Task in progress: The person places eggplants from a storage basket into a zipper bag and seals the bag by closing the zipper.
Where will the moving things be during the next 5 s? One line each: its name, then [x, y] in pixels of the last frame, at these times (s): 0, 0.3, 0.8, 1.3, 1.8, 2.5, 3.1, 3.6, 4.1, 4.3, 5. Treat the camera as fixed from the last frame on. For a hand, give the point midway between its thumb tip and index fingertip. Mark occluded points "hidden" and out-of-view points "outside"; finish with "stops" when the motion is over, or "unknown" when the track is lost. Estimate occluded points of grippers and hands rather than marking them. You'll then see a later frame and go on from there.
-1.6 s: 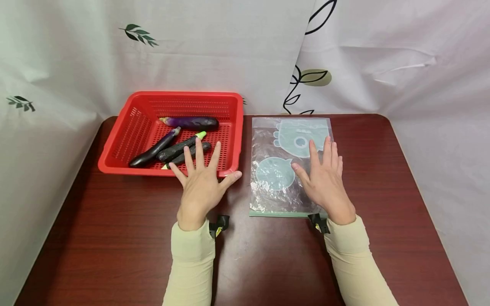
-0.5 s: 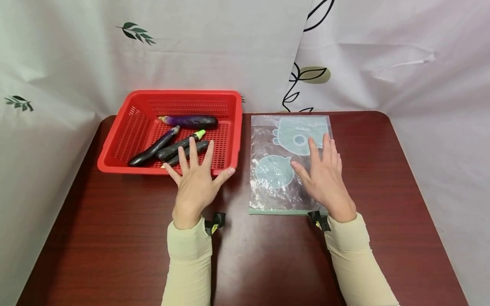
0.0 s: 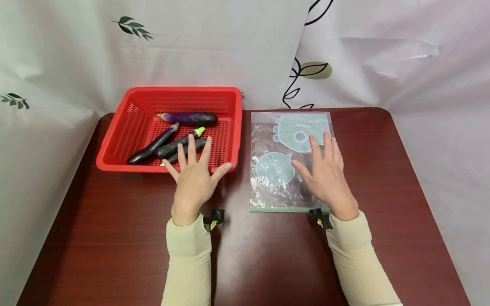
left hand: [215, 151] [211, 148] [197, 141] [190, 138] [179, 130] [177, 134] [181, 143] [175, 148] [168, 151] [169, 150] [163, 143]

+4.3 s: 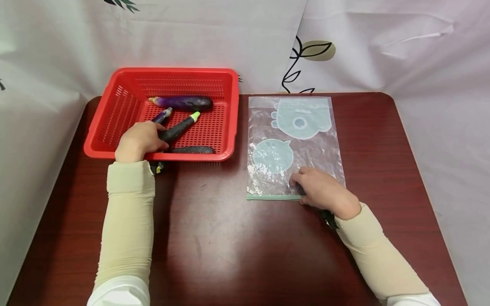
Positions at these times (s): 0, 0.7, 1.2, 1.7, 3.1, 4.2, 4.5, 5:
dark eggplant with bright green stem: [176, 131] [172, 122] [172, 123] [172, 121] [204, 137] [230, 153] [235, 155] [245, 159]
left hand: [161, 137] [155, 130] [153, 130] [150, 127] [178, 141] [204, 157] [210, 158] [220, 162]
right hand: [297, 197] [296, 192] [297, 185] [300, 177] [295, 167] stops

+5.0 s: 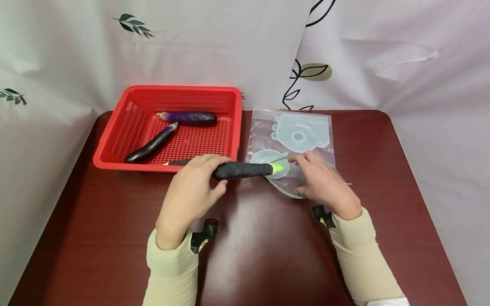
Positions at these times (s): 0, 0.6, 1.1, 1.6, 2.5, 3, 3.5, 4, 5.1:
dark eggplant with bright green stem: [245, 170] [253, 173] [254, 174] [256, 175] [260, 173] [261, 174] [264, 174] [266, 175] [275, 176]
left hand: [223, 172] [232, 174] [234, 174] [237, 175] [243, 172] [246, 172] [248, 172] [253, 173] [261, 176]
right hand: [291, 177] [290, 178] [289, 177] [292, 164] [294, 159] stops

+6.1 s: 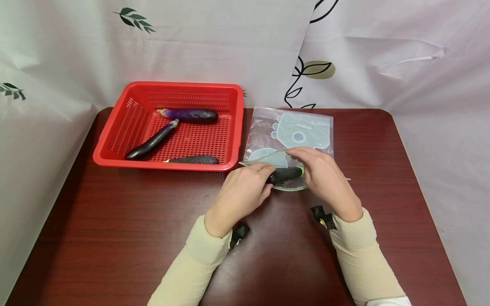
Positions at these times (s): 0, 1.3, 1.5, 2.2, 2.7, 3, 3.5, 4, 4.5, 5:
left hand: [270, 177] [274, 174] [274, 174] [272, 171] [271, 170] [268, 169] [256, 163] [233, 153] [206, 138] [183, 118]

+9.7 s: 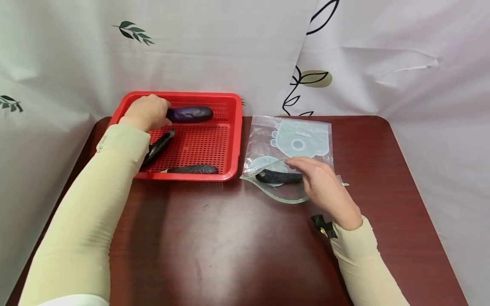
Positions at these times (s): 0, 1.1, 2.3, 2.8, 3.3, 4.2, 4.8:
thick purple eggplant: [182, 115] [181, 109] [188, 113] [199, 126] [210, 134] [229, 156] [239, 167]
left hand: [162, 119] [155, 119] [169, 123] [180, 134] [190, 144] [209, 164] [220, 172]

